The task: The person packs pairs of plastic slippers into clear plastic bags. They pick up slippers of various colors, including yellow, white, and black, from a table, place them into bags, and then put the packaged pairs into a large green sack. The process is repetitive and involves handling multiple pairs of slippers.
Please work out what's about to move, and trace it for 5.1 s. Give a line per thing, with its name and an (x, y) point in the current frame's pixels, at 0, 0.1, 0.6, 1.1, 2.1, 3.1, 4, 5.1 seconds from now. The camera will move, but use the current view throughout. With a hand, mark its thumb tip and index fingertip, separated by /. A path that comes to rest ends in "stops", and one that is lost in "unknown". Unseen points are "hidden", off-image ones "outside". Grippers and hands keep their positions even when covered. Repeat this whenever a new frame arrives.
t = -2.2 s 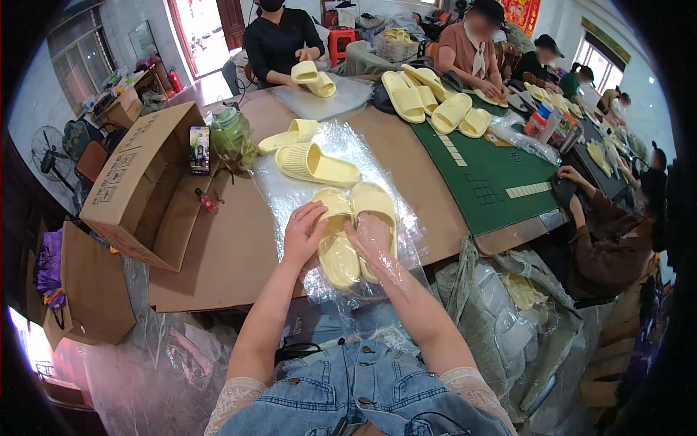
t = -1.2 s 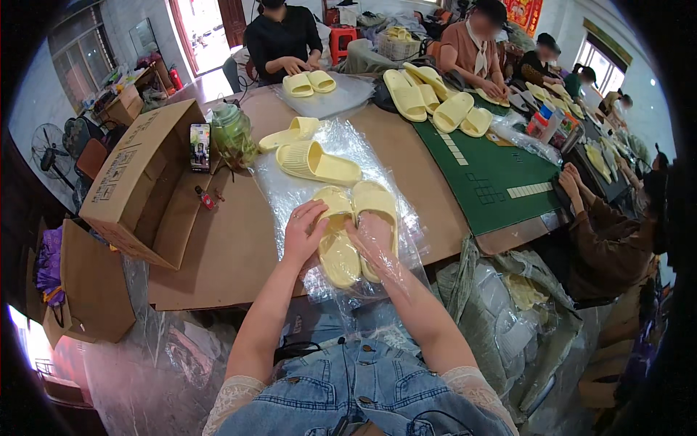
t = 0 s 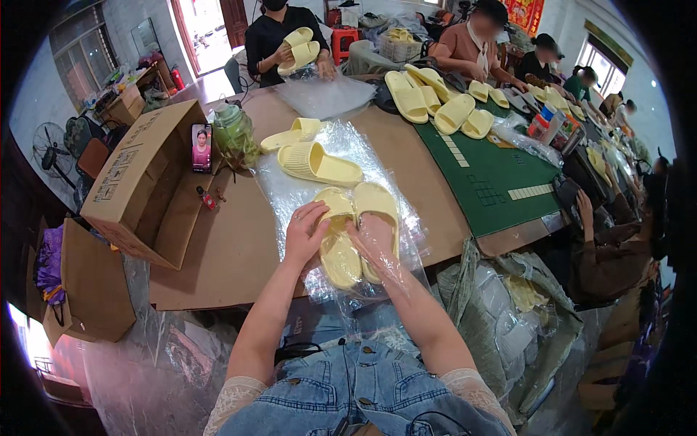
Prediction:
pair of yellow slippers in a clear bag: (356, 233) (357, 233) (357, 233) (357, 233) (356, 232) (526, 322) (521, 288) (521, 284)
pair of black slippers: (567, 194) (567, 194) (567, 194) (567, 194) (567, 194) (567, 194) (567, 194) (452, 205)
right hand: (347, 223)/(363, 227) (347, 222)/(363, 226) (348, 221)/(363, 227) (348, 223)/(363, 226) (351, 232)/(370, 233) (528, 316)/(533, 319) (522, 264)/(528, 263) (459, 194)/(472, 183)

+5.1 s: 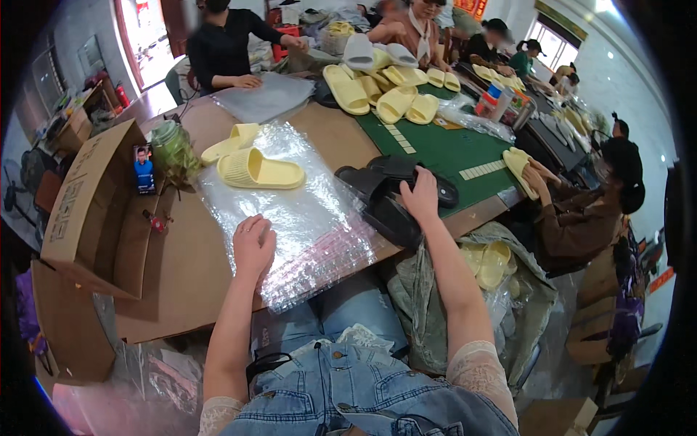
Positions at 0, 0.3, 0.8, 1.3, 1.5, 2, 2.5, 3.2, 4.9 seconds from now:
pair of black slippers: (396, 194) (387, 196) (404, 188) (334, 225) (333, 225) (357, 253) (389, 260) (362, 279) (317, 232)
clear plastic bag: (294, 218) (294, 218) (294, 218) (294, 218) (294, 218) (275, 223) (286, 223) (284, 230) (316, 245)
left hand: (270, 234)/(267, 224) (270, 234)/(266, 224) (275, 237)/(272, 228) (278, 247)/(277, 238) (278, 247)/(277, 238) (283, 249)/(277, 237) (306, 261)/(301, 240) (297, 248)/(299, 241) (291, 249)/(280, 219)
right hand: (405, 181)/(417, 168) (373, 199)/(392, 190) (416, 180)/(427, 190) (327, 221)/(347, 215) (325, 220)/(349, 218) (358, 244)/(375, 249) (399, 255)/(405, 259) (362, 280)/(382, 281) (328, 226)/(340, 227)

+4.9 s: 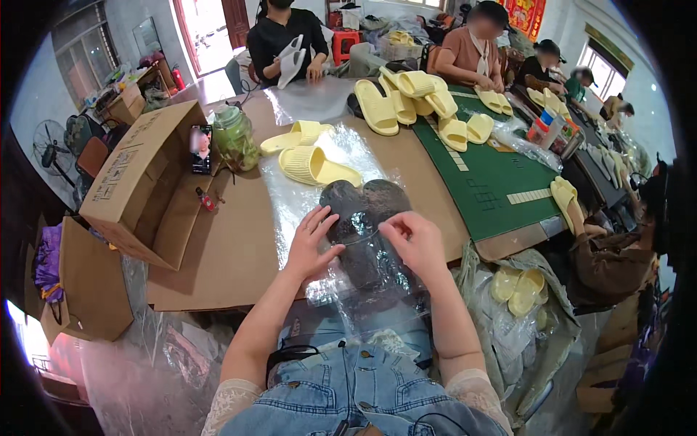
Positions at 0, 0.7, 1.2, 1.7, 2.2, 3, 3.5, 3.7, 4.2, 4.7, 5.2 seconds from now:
pair of black slippers: (370, 234) (373, 235) (371, 235) (371, 233) (370, 233) (392, 254) (542, 296) (525, 320) (499, 331) (486, 312) (485, 305)
clear plastic bag: (367, 246) (371, 247) (370, 247) (370, 244) (371, 243) (399, 260) (542, 302) (527, 325) (502, 335) (488, 316) (487, 308)
left hand: (341, 247)/(336, 217) (337, 243)/(335, 220) (335, 240)/(335, 220) (333, 236)/(334, 220) (328, 235)/(326, 220) (320, 229)/(316, 219) (323, 230)/(319, 221) (358, 252)/(355, 239) (458, 337)/(455, 337) (467, 334)/(468, 344) (443, 335)/(442, 322)
right hand: (383, 229)/(394, 233) (366, 230)/(380, 228) (368, 229)/(383, 230) (367, 230)/(383, 230) (365, 230)/(377, 228) (387, 251)/(398, 248) (539, 292)/(547, 290) (527, 316)/(536, 314) (502, 336)/(509, 338) (458, 336)/(466, 331) (453, 342)/(454, 337)

